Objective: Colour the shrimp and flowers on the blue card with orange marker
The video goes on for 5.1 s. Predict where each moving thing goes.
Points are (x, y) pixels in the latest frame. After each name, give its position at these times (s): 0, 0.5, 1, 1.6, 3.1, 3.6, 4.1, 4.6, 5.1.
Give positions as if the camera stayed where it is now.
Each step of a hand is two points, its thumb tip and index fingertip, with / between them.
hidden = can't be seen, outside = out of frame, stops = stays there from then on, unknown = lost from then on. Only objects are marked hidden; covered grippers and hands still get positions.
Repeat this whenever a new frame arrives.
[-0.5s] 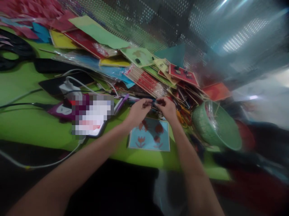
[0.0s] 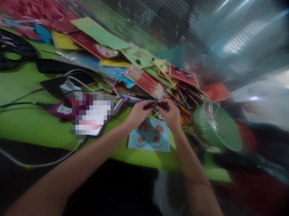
thin wooden pick: (156, 105) hidden hidden (159, 105) hidden (152, 109) (154, 110) hidden hidden
small snail shell: hidden hidden hidden hidden hidden hidden (151, 111) (158, 110) (158, 110)
left hand: (156, 109)/(158, 104) (154, 110)/(158, 105) (157, 108)/(158, 105) (159, 109)/(159, 106) (143, 111)/(146, 110) (146, 110)/(147, 107) (150, 113)/(152, 110) (158, 112)/(160, 109) (160, 113)/(160, 110)
right hand: (157, 107)/(158, 103) (156, 108)/(157, 110) (158, 107)/(158, 109) (161, 106)/(161, 108) (187, 188)/(175, 177) (159, 114)/(157, 112) (159, 116)/(156, 114) (158, 113)/(159, 106) (158, 111)/(161, 112)

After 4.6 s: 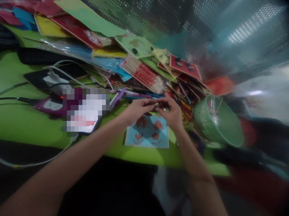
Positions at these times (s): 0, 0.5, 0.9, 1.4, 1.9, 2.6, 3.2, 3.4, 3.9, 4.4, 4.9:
right hand: (156, 108)/(157, 101) (157, 106)/(160, 107) (158, 108)/(161, 113) stops

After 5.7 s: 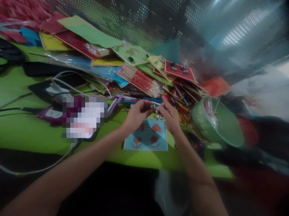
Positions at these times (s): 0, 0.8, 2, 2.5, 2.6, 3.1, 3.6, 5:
thin wooden pick: (158, 107) (155, 106) hidden (164, 125) (159, 118) (154, 110) hidden hidden
left hand: (156, 111)/(153, 106) (154, 109)/(151, 106) (141, 109)/(146, 107) (142, 108)/(147, 107) (142, 107)/(147, 105) (149, 110)/(152, 104) (153, 108)/(151, 105) (154, 109)/(152, 108)
right hand: (159, 106)/(159, 112) (159, 107)/(160, 113) (185, 153)/(189, 152) (167, 130)/(163, 127) (160, 121)/(158, 119) (157, 116)/(155, 113) (154, 108)/(153, 106) (154, 110)/(156, 113)

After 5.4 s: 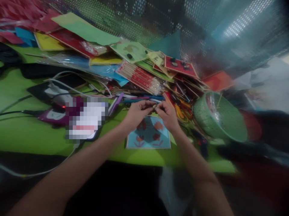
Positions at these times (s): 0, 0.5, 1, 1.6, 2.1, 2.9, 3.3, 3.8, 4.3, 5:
right hand: (157, 108)/(158, 111) (154, 108)/(157, 111) (155, 110)/(154, 115) (154, 110)/(153, 114) (154, 112)/(153, 116) (156, 110)/(156, 115) (157, 110)/(157, 116) (154, 110)/(155, 113) (156, 111)/(157, 117) (156, 111)/(154, 116)

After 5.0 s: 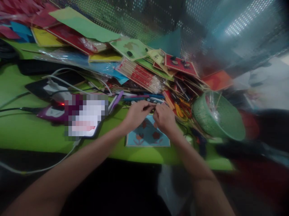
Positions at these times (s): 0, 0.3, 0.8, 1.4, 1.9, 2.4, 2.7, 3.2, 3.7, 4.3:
thin wooden pick: hidden hidden hidden hidden (160, 106) (156, 104) (159, 105) (159, 106) (169, 113) (167, 112)
small snail shell: hidden hidden hidden hidden hidden (150, 103) (157, 107) (156, 106) hidden hidden
left hand: (154, 107)/(157, 108) (158, 106)/(158, 107) (155, 107)/(158, 106) (158, 106)/(158, 105) (143, 102)/(148, 99) (151, 101)/(153, 99) (158, 110)/(161, 105) (158, 107)/(153, 109) (154, 100)/(150, 108) (152, 97)/(148, 106)
right hand: (156, 110)/(154, 115) (157, 109)/(161, 115) (157, 108)/(156, 114) (159, 107)/(160, 112) (170, 106)/(173, 110) (159, 107)/(162, 106) (160, 104)/(162, 107) (159, 106)/(162, 107) (173, 120)/(168, 119) (170, 115)/(168, 115)

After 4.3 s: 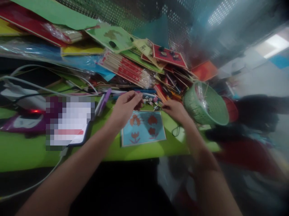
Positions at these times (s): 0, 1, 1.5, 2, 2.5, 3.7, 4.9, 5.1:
thin wooden pick: (160, 106) (162, 120) (161, 108) (161, 106) (163, 107) (151, 103) hidden hidden
left hand: (144, 93)/(141, 103) (142, 95)/(142, 103) (143, 95)/(142, 103) (143, 95)/(141, 103) (142, 94)/(141, 101) (150, 105)/(151, 101) (151, 106)/(152, 102) (150, 103)/(150, 103)
right hand: (163, 109)/(161, 110) (163, 124)/(163, 123) (163, 112)/(162, 112) (164, 109)/(162, 109) (166, 112)/(165, 112) (151, 106)/(151, 104) (150, 103)/(153, 105) (151, 102)/(152, 104)

